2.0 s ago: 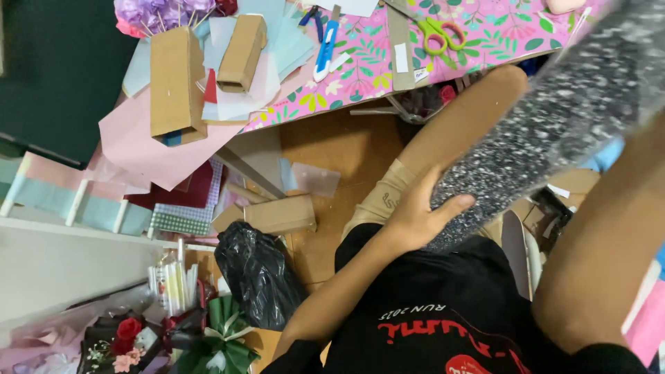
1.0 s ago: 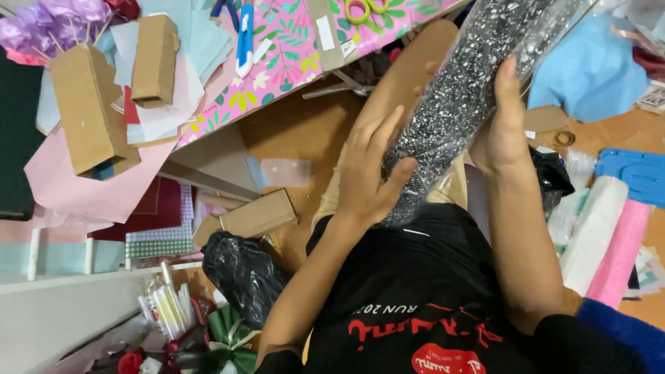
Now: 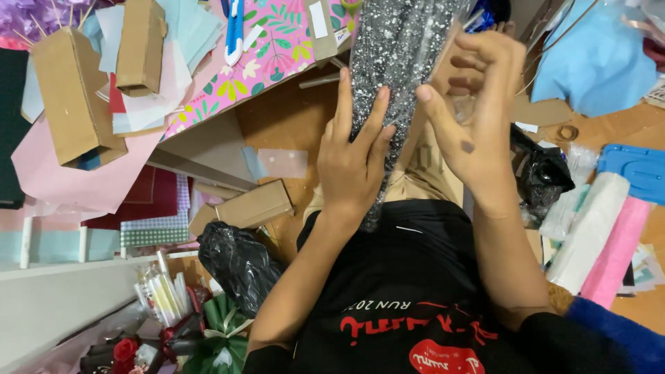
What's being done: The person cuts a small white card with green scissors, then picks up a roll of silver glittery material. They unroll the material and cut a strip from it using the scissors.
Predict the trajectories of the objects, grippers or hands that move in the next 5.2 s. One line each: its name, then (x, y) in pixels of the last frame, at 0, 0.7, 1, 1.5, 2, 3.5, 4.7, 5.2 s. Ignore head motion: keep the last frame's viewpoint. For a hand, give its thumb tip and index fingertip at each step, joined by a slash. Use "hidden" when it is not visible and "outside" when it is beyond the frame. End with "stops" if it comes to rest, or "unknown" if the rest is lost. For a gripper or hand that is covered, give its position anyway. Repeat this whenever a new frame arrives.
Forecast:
roll of black and silver glittery mesh: (397, 62) (374, 68) (371, 73) (367, 79) (332, 98) (456, 76) outside (534, 138)
clear plastic wrapper: (403, 62) (380, 68) (377, 73) (373, 78) (364, 93) (450, 70) outside (512, 106)
left hand: (389, 127)/(386, 92) (370, 132)/(371, 95) (364, 131)/(366, 96) (366, 133)/(365, 96) (280, 136)/(294, 99) (381, 192)/(399, 150) outside outside/(612, 24)
right hand: (424, 87)/(453, 43) (382, 116)/(391, 104) (377, 113)/(392, 107) (383, 111)/(387, 114) (422, 83)/(428, 89) (502, 74)/(566, 13) outside (630, 33)/(594, 17)

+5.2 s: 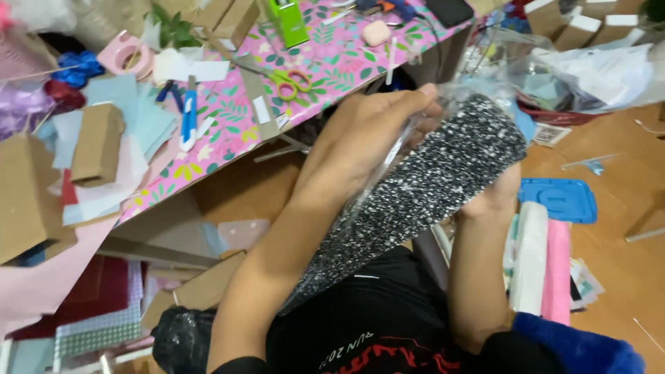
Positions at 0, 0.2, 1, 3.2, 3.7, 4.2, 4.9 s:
roll of black and silver glittery mesh: (426, 187) (420, 212) (358, 218) hidden hidden (469, 171) (263, 189)
clear plastic wrapper: (405, 166) (400, 194) (343, 191) (249, 193) (443, 167) (490, 246) hidden
left hand: (433, 93)/(445, 111) (433, 136)/(433, 146) (343, 176)/(356, 188) (166, 263)/(167, 259) (439, 236)/(445, 238) (369, 213)/(363, 199) (276, 212)/(249, 180)
right hand: (464, 114)/(440, 106) (420, 124)/(406, 127) (367, 218)/(399, 148) unknown

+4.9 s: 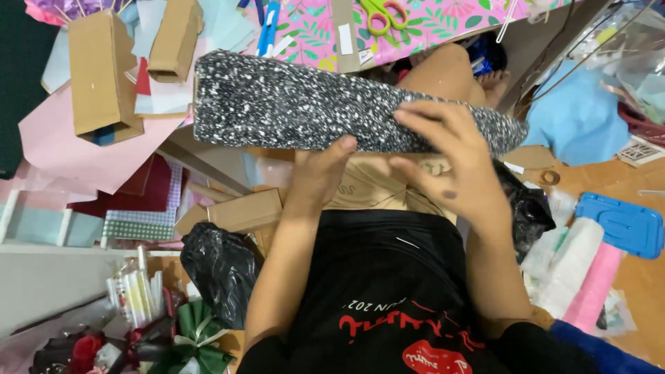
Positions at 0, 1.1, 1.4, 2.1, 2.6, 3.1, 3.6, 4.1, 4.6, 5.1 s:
roll of black and silver glittery mesh: (348, 109) (362, 87) (441, 94) (437, 119) (441, 117) (459, 136) (506, 120) (511, 92) (411, 89) (382, 89)
left hand: (351, 138)/(330, 99) (343, 127)/(331, 109) (433, 173)/(405, 122) (397, 166)/(391, 139) (431, 202)/(434, 163) (416, 166)/(459, 167) (460, 251)/(416, 120) (410, 213)/(388, 171) (397, 195)/(372, 129) (372, 176)/(349, 126)
right hand: (395, 152)/(403, 110) (408, 134)/(421, 88) (470, 110)/(453, 87) (449, 109)/(458, 66) (474, 101)/(501, 51) (508, 95)/(454, 78) (575, 85)/(525, 49) (531, 111)/(577, 71) (405, 160)/(447, 80) (397, 146)/(424, 91)

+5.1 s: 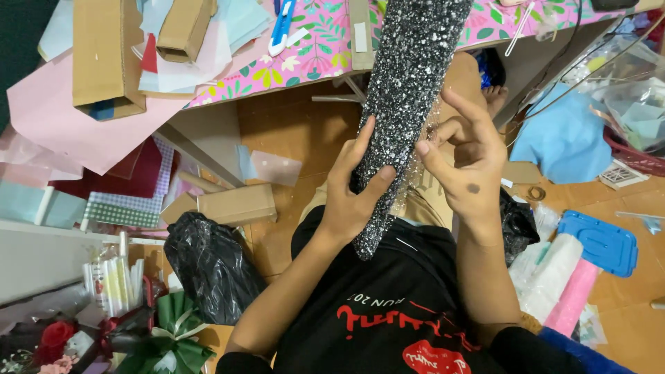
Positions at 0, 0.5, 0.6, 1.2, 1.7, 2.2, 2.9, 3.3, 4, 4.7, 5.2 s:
roll of black and silver glittery mesh: (407, 83) (376, 85) (378, 84) (501, 105) (396, 92) (371, 117) (402, 108) (404, 101) (369, 99) (370, 94) (286, 83)
left hand: (391, 168)/(370, 118) (361, 152)/(346, 109) (363, 151)/(350, 108) (427, 168)/(437, 139) (356, 155)/(360, 135) (355, 167)/(360, 158) (409, 127)/(385, 90) (404, 115)/(391, 86) (353, 119)/(358, 111) (377, 123)/(364, 100) (294, 128)/(275, 104)
right hand: (416, 142)/(447, 89) (464, 114)/(478, 85) (466, 110)/(476, 87) (602, 93)/(590, 103) (479, 97)/(484, 89) (469, 96)/(474, 94) (477, 81)/(484, 57) (429, 94)/(436, 64) (418, 98)/(424, 71) (413, 100)/(425, 71) (412, 40)/(413, 26)

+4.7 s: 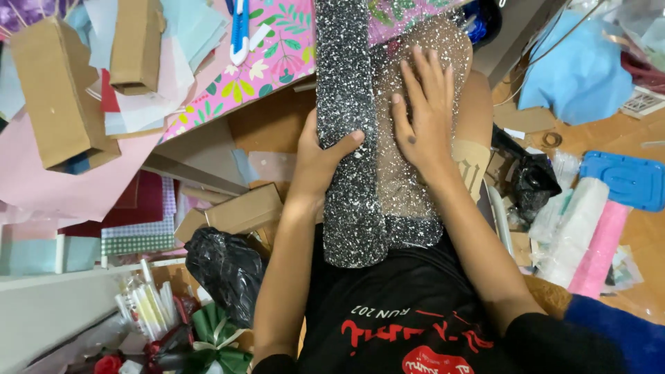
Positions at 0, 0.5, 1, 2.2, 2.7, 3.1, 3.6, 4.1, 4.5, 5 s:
roll of black and silver glittery mesh: (347, 99) (253, 105) (252, 104) (230, 97) (232, 94) (230, 92) (233, 87) (241, 96) (245, 96) (254, 111)
green-handled scissors: outside outside (362, 7) (384, 214) (384, 217) (388, 219) (359, 197) (375, 194) (362, 196) (364, 197)
left hand: (360, 133)/(342, 105) (272, 153)/(249, 127) (284, 197)/(266, 173) (249, 130)/(222, 119) (294, 159)/(250, 139) (290, 156)/(255, 135) (298, 161)/(260, 138) (288, 170)/(252, 149) (299, 164)/(264, 145) (294, 169)/(266, 146)
right hand: (396, 94)/(403, 57) (381, 27)/(380, 9) outside (381, 250)/(370, 227) (381, 245)/(385, 240) (385, 246)/(388, 241) (349, 229)/(354, 216) (367, 223)/(368, 210) (355, 225)/(356, 211) (356, 224)/(356, 211)

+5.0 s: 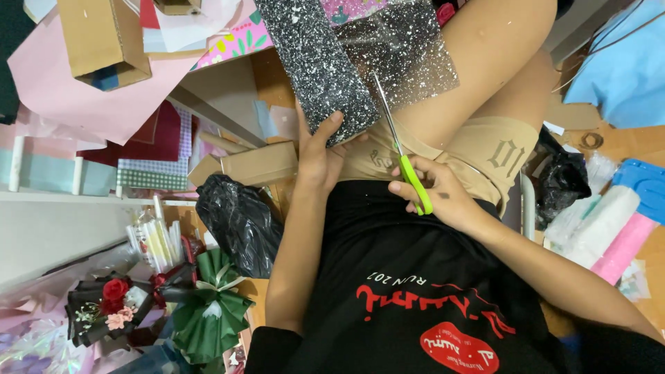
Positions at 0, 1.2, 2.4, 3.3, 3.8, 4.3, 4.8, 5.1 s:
green-handled scissors: (404, 160) (402, 161) (401, 158) (397, 155) (387, 141) (386, 144) stops
left hand: (338, 115)/(310, 87) (348, 116)/(305, 84) (343, 120)/(312, 90) (343, 117)/(307, 85) (340, 119)/(303, 88) (338, 117)/(292, 94) stops
right hand: (392, 186)/(392, 173) (386, 184)/(391, 177) (385, 184)/(392, 176) (381, 182)/(389, 175) (370, 165)/(379, 163) (369, 168)/(377, 167) stops

